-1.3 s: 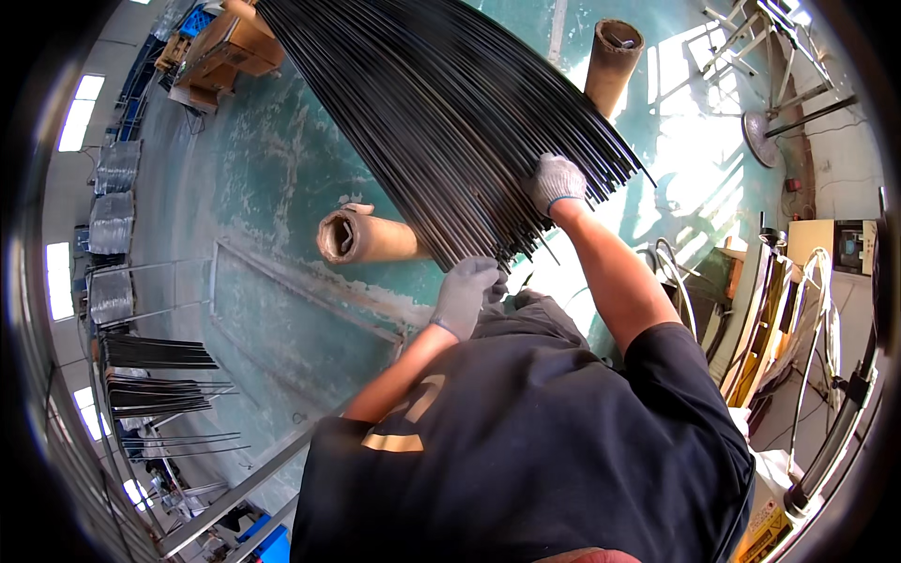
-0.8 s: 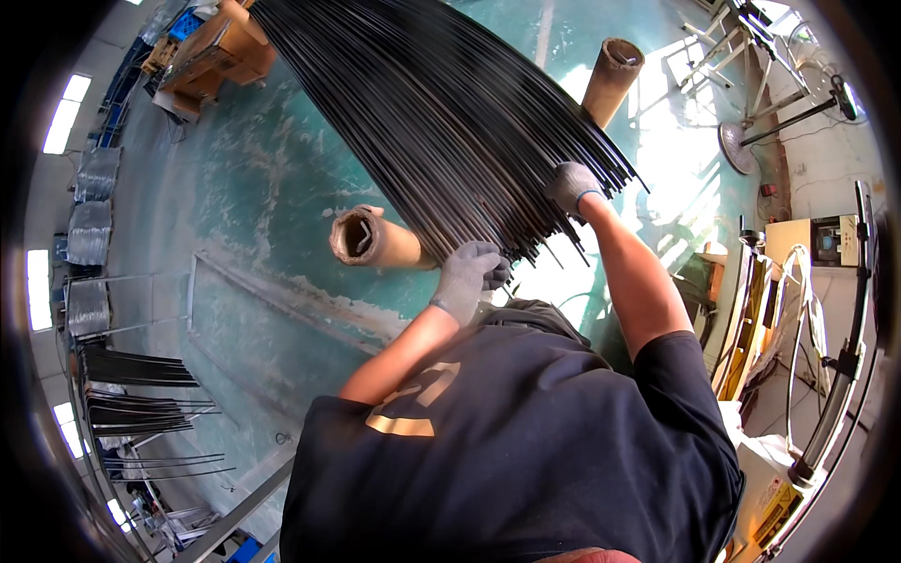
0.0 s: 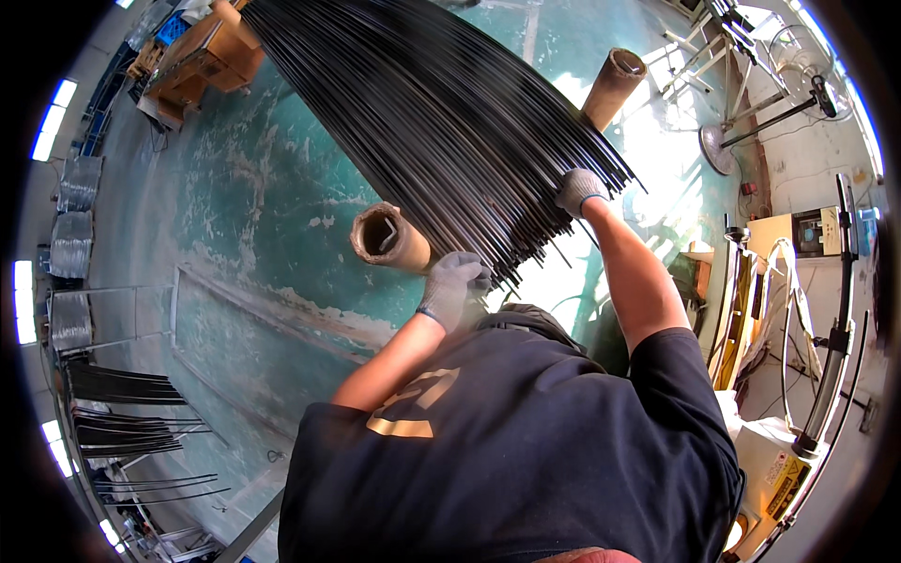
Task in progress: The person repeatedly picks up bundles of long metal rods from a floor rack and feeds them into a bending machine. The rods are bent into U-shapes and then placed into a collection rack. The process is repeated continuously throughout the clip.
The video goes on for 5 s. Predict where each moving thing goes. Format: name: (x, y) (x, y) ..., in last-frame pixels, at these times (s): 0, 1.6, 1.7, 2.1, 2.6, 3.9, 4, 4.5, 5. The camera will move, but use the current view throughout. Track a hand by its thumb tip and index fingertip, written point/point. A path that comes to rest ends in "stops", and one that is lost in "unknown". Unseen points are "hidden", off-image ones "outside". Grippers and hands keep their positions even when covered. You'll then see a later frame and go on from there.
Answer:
bundle of black metal rods: hidden (593, 350) (622, 385) (679, 469) (698, 489) (700, 487) (698, 487) (699, 473) (716, 455)
left hand: (477, 265)/(479, 261) (630, 196)/(639, 195) (681, 278)/(684, 272) (747, 383)/(756, 383) (764, 345)/(760, 356) (752, 420)/(748, 426) (752, 416)/(751, 419) (744, 408)/(741, 408) (773, 300)/(772, 314)
right hand: (562, 199)/(568, 193) (598, 528)/(594, 528) (591, 526)/(597, 518) (616, 548)/(617, 543) outside (621, 541)/(623, 533) (617, 534)/(617, 527) (600, 527)/(599, 518) (585, 501)/(581, 495)

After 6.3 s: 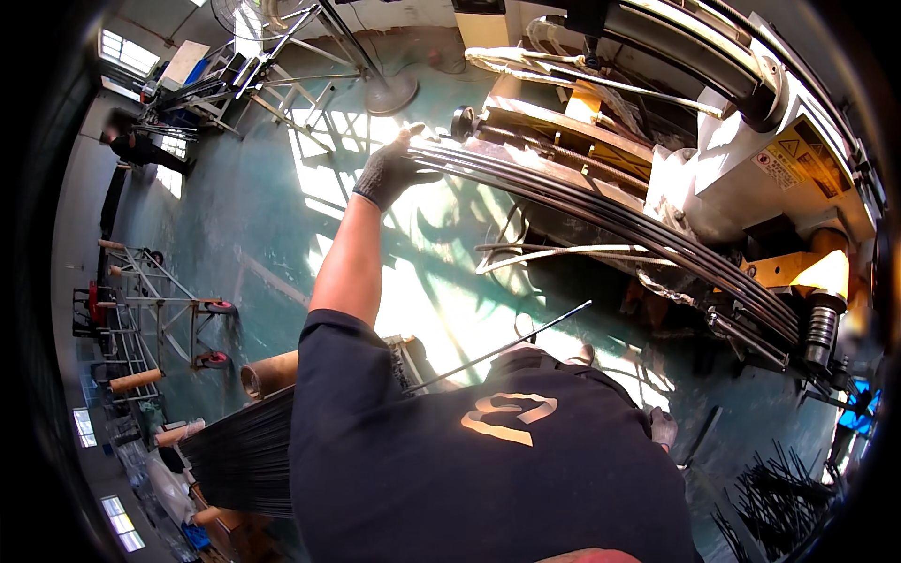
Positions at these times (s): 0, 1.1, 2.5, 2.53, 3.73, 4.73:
bundle of black metal rods: (676, 246) (778, 315) (778, 315) (778, 315) (804, 337) (813, 343)
left hand: (417, 137)/(427, 127) (431, 223)/(454, 226) (600, 231)/(609, 228) (612, 233)/(619, 225) unknown
right hand: (659, 406)/(652, 418) (665, 387)/(664, 391) (738, 397)/(732, 397) (754, 392)/(747, 390) (820, 319)/(810, 316) (811, 328)/(820, 325)

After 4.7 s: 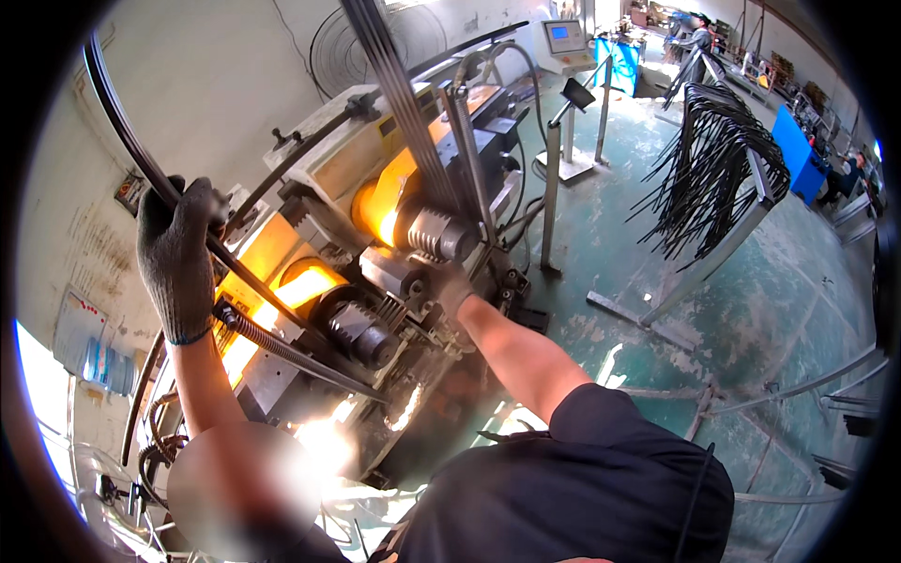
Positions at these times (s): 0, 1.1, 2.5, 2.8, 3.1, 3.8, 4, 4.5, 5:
bundle of black metal rods: (397, 310) (389, 334) (390, 337) (521, 348) (684, 296) (699, 162) hidden hidden hidden
single thin black metal rod: (362, 543) (362, 543) (362, 543) (362, 543) (362, 543) (362, 543) (362, 543) (362, 543) outside
left hand: (198, 182)/(192, 186) (175, 247)/(179, 237) (159, 308)/(158, 290) (247, 489)/(219, 455) (518, 437)/(512, 424) (656, 303)/(645, 302) (637, 350)/(627, 352) (580, 521)/(569, 521) outside
right hand: (414, 277)/(413, 260) (407, 313)/(405, 294) (411, 301)/(407, 304) (529, 294)/(525, 298) (720, 240)/(721, 241) (695, 162)/(696, 151) (675, 216)/(674, 204) (555, 403)/(549, 394) (356, 482)/(355, 465)

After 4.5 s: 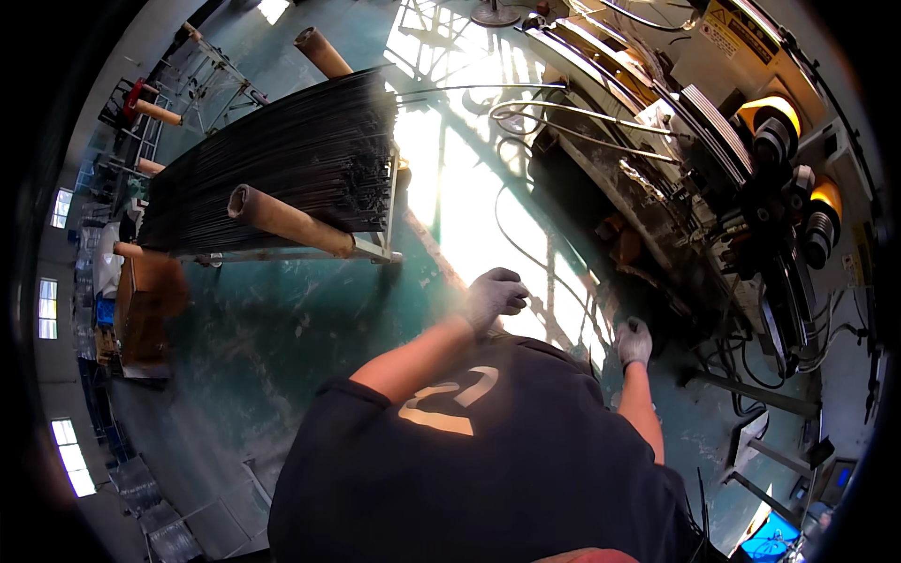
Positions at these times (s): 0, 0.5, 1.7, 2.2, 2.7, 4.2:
bundle of black metal rods: hidden hidden hidden hidden (274, 122) (546, 135)
left hand: (522, 288)/(521, 280) (410, 237)/(413, 236) (346, 157)/(348, 159) (335, 164)/(336, 163) (325, 151)/(328, 151) (387, 60)/(405, 56)
right hand: (623, 324)/(630, 322) (596, 110)/(610, 117) (344, 98)/(350, 87) (334, 109)/(343, 106) (334, 107)/(348, 106) (744, 262)/(749, 262)

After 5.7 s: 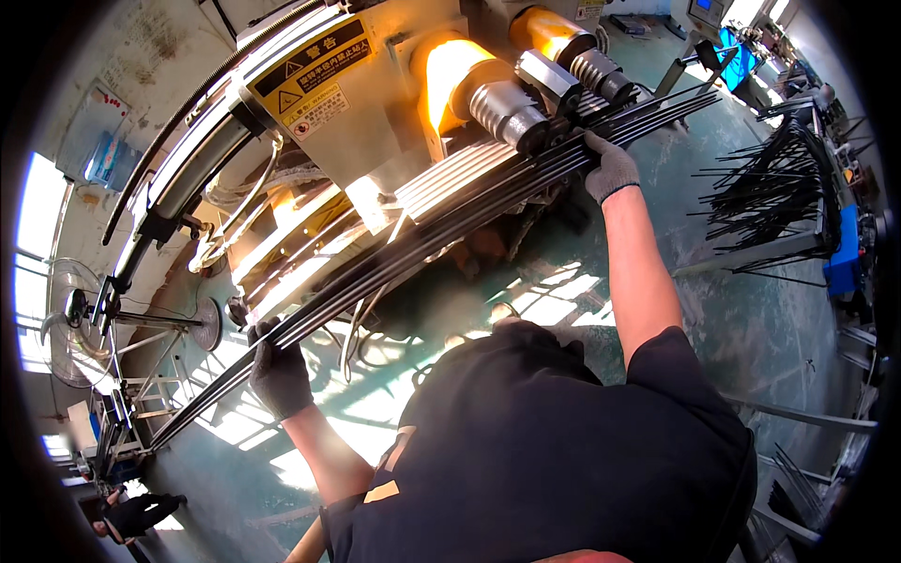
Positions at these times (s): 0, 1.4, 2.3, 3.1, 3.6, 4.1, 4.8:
bundle of black metal rods: (443, 225) (451, 194) (389, 208) (342, 249) (398, 208) (474, 173) (474, 173)
left hand: (258, 343)/(256, 324) (323, 250)/(326, 238) (234, 348)/(245, 335) (210, 379)/(202, 368) (188, 385)/(199, 370) (269, 392)/(280, 379) (353, 302)/(361, 296)
right hand: (590, 134)/(585, 126) (581, 131)/(569, 128) (569, 223)/(569, 229) (536, 293)/(539, 303) (519, 293)/(528, 303) (540, 287)/(545, 287) (554, 292)/(556, 288)

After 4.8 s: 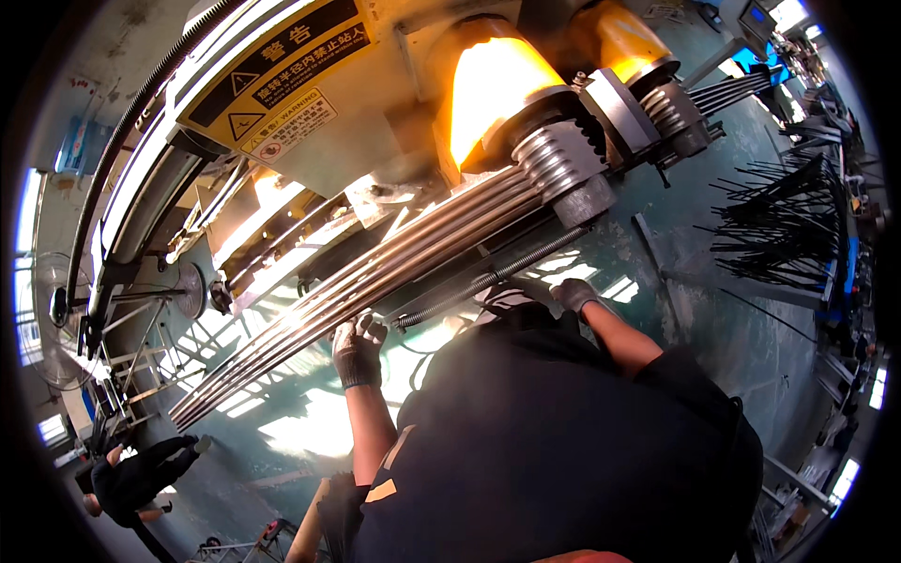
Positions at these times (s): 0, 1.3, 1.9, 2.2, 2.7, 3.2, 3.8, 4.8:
bundle of black metal rods: (493, 204) (594, 170) (589, 159) (574, 149) (574, 151) (561, 164) (576, 161) (591, 173)
left hand: (346, 320)/(354, 311) (177, 386)/(188, 330) unknown
right hand: (557, 302)/(558, 297) (640, 184)/(628, 173) (599, 112)/(584, 108) (580, 107)/(581, 100) (581, 117)/(580, 102) (572, 109)/(566, 98) (593, 106)/(585, 102) (594, 130)/(583, 116)

